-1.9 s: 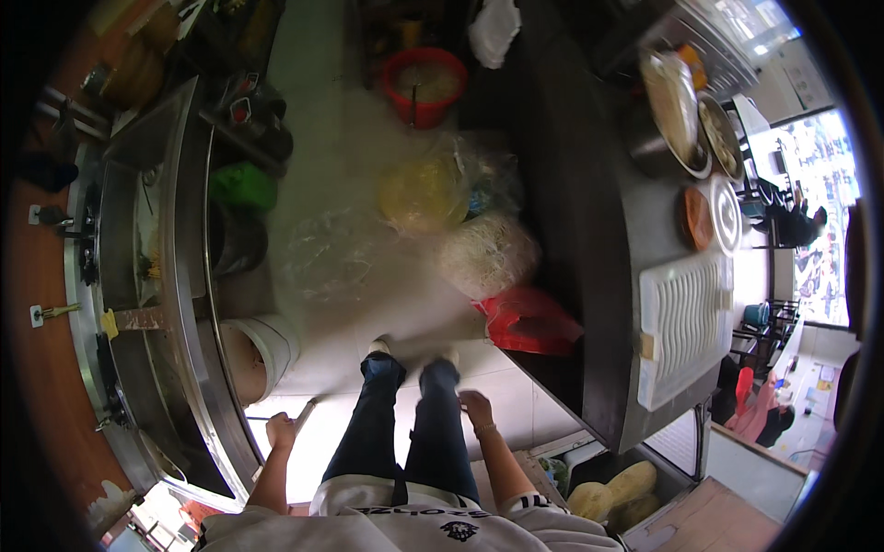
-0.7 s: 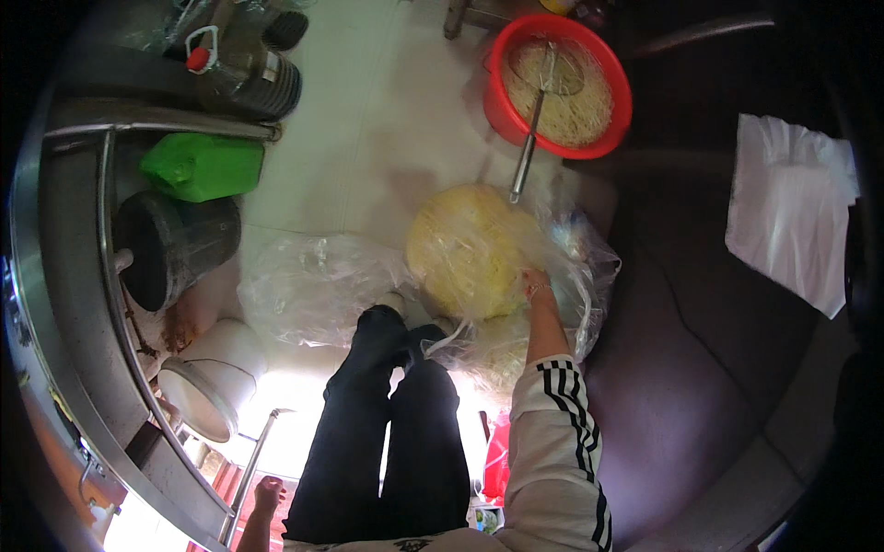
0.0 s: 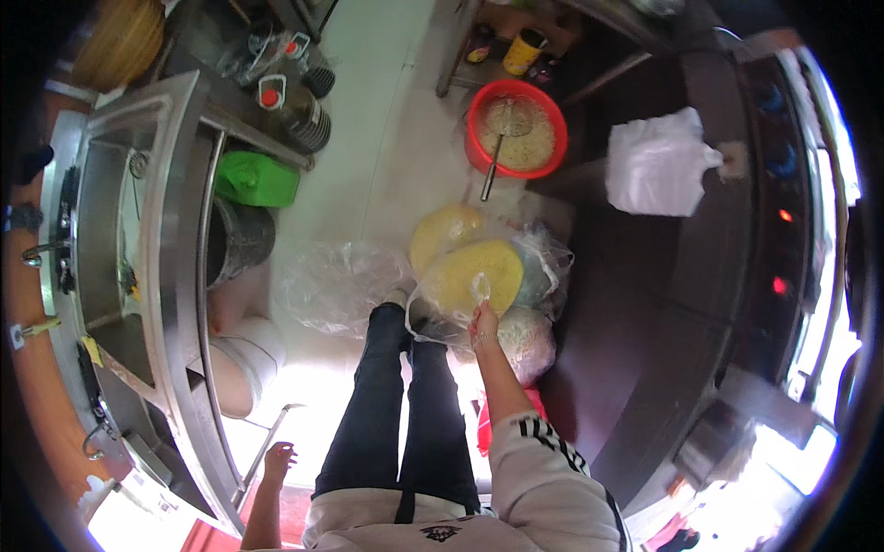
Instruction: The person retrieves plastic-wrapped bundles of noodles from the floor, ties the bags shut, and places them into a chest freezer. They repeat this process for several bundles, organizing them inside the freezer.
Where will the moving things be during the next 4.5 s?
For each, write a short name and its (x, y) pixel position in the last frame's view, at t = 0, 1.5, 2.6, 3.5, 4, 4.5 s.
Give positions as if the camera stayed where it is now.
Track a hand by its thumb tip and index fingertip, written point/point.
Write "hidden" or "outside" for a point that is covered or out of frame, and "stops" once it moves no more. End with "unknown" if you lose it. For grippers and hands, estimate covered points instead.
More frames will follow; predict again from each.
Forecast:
wrapped yellow noodle bundle: (474, 277) (510, 550) hidden hidden hidden hidden
left hand: (291, 449)/(293, 446) (478, 532)/(500, 508) outside (513, 544)/(508, 541) (411, 512)/(409, 513) (291, 478)/(290, 479)
right hand: (487, 298)/(479, 309) outside outside outside (488, 543)/(486, 542) (428, 488)/(422, 484)

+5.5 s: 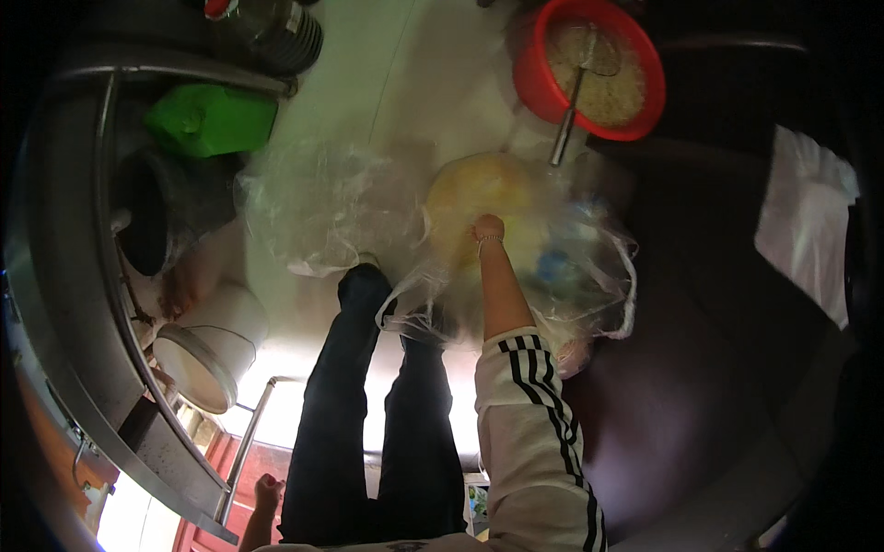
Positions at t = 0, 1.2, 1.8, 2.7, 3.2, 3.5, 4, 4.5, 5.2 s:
wrapped yellow noodle bundle: (482, 210) (476, 346) (509, 494) (459, 546) outside outside (505, 551) (492, 548) outside
large clear plastic carrier bag: (490, 255) (526, 317) (258, 246) hidden hidden hidden hidden hidden hidden
left hand: (283, 482)/(277, 487) (406, 361)/(410, 363) (47, 157)/(79, 166) (451, 481)/(455, 465) (484, 547)/(500, 522) (515, 551)/(527, 536) (500, 551)/(519, 551) (500, 549)/(514, 551) outside/(612, 547)
right hand: (473, 219)/(469, 222) (500, 395)/(508, 380) (511, 507)/(502, 522) outside outside outside outside outside/(449, 551) outside

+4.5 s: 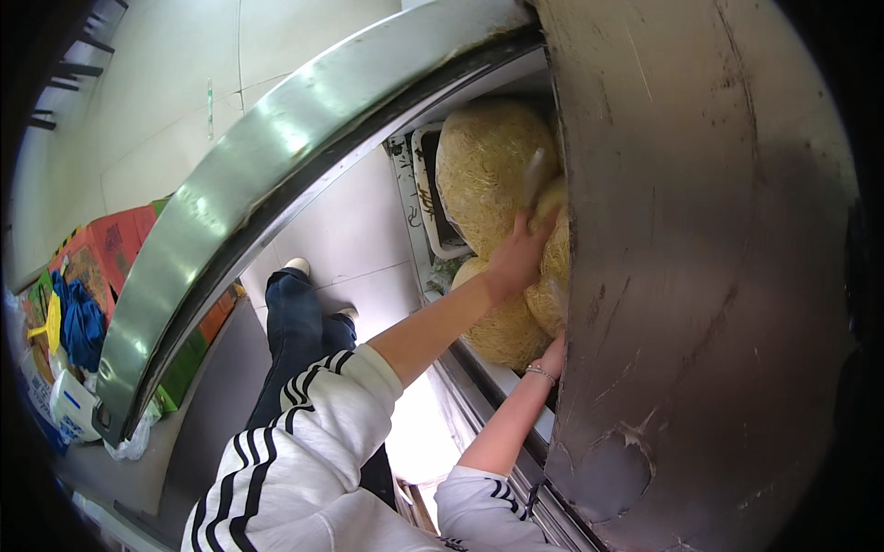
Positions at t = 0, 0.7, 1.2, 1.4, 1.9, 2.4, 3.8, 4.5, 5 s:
stainless steel freezer door: (290, 193) (263, 211) (385, 365) (385, 365) (385, 365) (385, 365) (385, 365) hidden hidden
left hand: (534, 267)/(554, 214) (95, 376)/(105, 374) (362, 482)/(359, 474) (335, 512)/(333, 506) (330, 518)/(329, 514) (285, 501)/(286, 497) (330, 499)/(326, 495) (296, 518)/(291, 513) (304, 521)/(302, 512)
right hand: (564, 326)/(573, 328) (501, 352)/(511, 337) outside (323, 546)/(320, 543) (291, 529)/(285, 518) (249, 498)/(252, 495) (522, 415)/(554, 386) (272, 489)/(272, 479) (242, 453)/(237, 442)

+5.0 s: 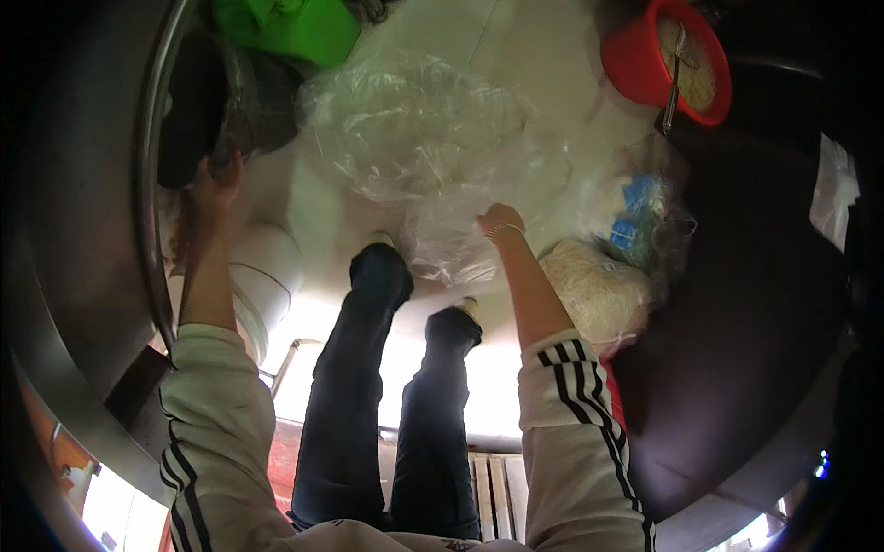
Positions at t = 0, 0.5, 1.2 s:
large clear plastic carrier bag: (463, 232) (579, 261) (580, 384)
black trash bin: (224, 110) (303, 186) (379, 348)
left hand: (201, 158)/(223, 155) (338, 251)/(346, 252) (668, 389)/(607, 294)
right hand: (473, 217)/(490, 218) (656, 278)/(667, 262) (491, 432)/(496, 419)

